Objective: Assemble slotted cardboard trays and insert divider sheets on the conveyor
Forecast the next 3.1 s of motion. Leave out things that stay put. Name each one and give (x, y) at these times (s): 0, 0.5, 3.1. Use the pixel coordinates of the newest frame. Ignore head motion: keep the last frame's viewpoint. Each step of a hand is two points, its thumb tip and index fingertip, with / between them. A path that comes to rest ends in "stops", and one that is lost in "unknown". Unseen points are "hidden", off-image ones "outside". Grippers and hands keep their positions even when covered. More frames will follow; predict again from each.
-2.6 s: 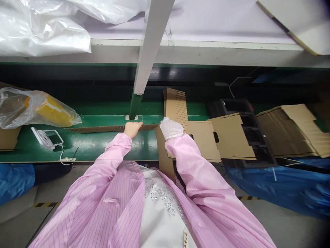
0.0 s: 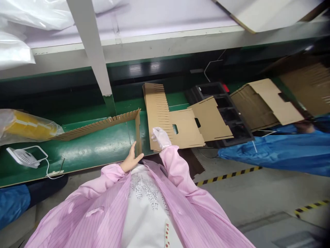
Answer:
left hand: (143, 154)/(136, 142) (142, 149)/(134, 139) (139, 194)/(141, 185)
right hand: (153, 130)/(153, 131) (185, 143)/(185, 143) (144, 155)/(144, 149)

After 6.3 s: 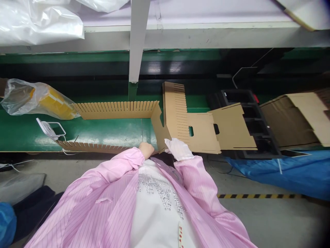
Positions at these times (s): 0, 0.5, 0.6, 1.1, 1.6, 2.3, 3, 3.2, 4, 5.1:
long slotted cardboard strip: (116, 110) (119, 112) (117, 113) (114, 115) (108, 117) (108, 121) (108, 126) (110, 126) (112, 130) (112, 131)
notched cardboard panel: (160, 129) (161, 124) (160, 123) (158, 123) (154, 122) (154, 123) (155, 121) (155, 121) stops
long slotted cardboard strip: hidden (114, 137) (116, 141) (114, 153) (105, 164) (108, 160) (108, 160) (107, 162) (107, 160) (110, 156)
right hand: (166, 148)/(165, 142) (172, 133)/(170, 131) (170, 133)/(169, 130) (166, 131)/(167, 130) (165, 127)/(167, 131) (165, 124)/(166, 129) (164, 118)/(165, 124) (164, 117)/(165, 122) (160, 129)/(161, 128) unknown

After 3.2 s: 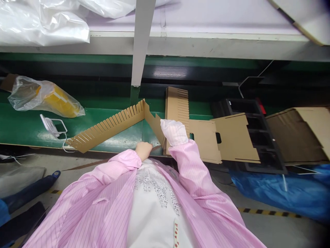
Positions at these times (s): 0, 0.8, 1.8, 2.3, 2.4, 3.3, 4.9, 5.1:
long slotted cardboard strip: (109, 127) (112, 131) (111, 132) (111, 133) (112, 134) (113, 136) (116, 137) (119, 132)
long slotted cardboard strip: (105, 162) (105, 160) (108, 156) (107, 159) (108, 160) (109, 160) hidden (127, 154)
left hand: (146, 150)/(149, 150) (146, 147)/(149, 146) (154, 147)/(151, 146) (151, 145)/(150, 146) (152, 144)/(150, 145) (155, 145)/(151, 146) (140, 136)/(136, 126) (115, 137)/(114, 127)
right hand: (164, 122)/(165, 127) (160, 134)/(161, 133) unknown

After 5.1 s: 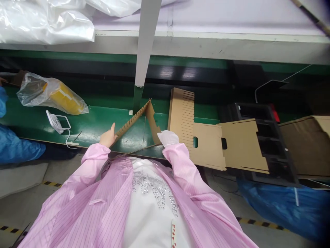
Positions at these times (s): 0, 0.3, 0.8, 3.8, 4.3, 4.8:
long slotted cardboard strip: (121, 132) (119, 124) (117, 115) (121, 120) stops
notched cardboard panel: (153, 125) (157, 130) (157, 130) (168, 121) stops
long slotted cardboard strip: (126, 154) (122, 157) (120, 155) (115, 157) stops
notched cardboard panel: (243, 145) (243, 145) (243, 145) hidden (271, 139) (230, 97)
left hand: (116, 136)/(116, 126) (110, 128)/(113, 125) (122, 125)/(122, 115) (156, 147)/(167, 142) (171, 150)/(181, 142) (190, 141)/(181, 131)
right hand: (160, 136)/(162, 139) (166, 148)/(166, 149) (161, 149)/(160, 151) unknown

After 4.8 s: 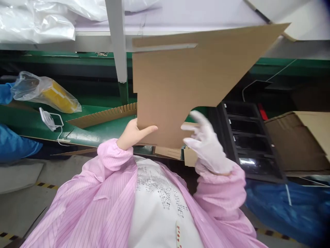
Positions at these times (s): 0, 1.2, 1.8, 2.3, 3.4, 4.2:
long slotted cardboard strip: (90, 150) (102, 150) (102, 149) (102, 148) (103, 149) (112, 146)
notched cardboard panel: (183, 83) (145, 116) (145, 116) (143, 120) (147, 121) (147, 118)
left hand: (157, 126)/(154, 120) (142, 144)/(142, 144) (141, 144)/(142, 144) (142, 144)/(142, 144) (142, 143)/(142, 143) (131, 111)/(134, 102)

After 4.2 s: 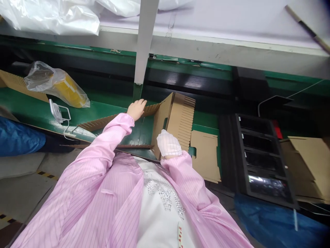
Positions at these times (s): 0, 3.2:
notched cardboard panel: (162, 124) (150, 115)
left hand: (142, 113)/(146, 104) (126, 135)/(132, 126)
right hand: (162, 137)/(161, 138) (155, 139)/(153, 128)

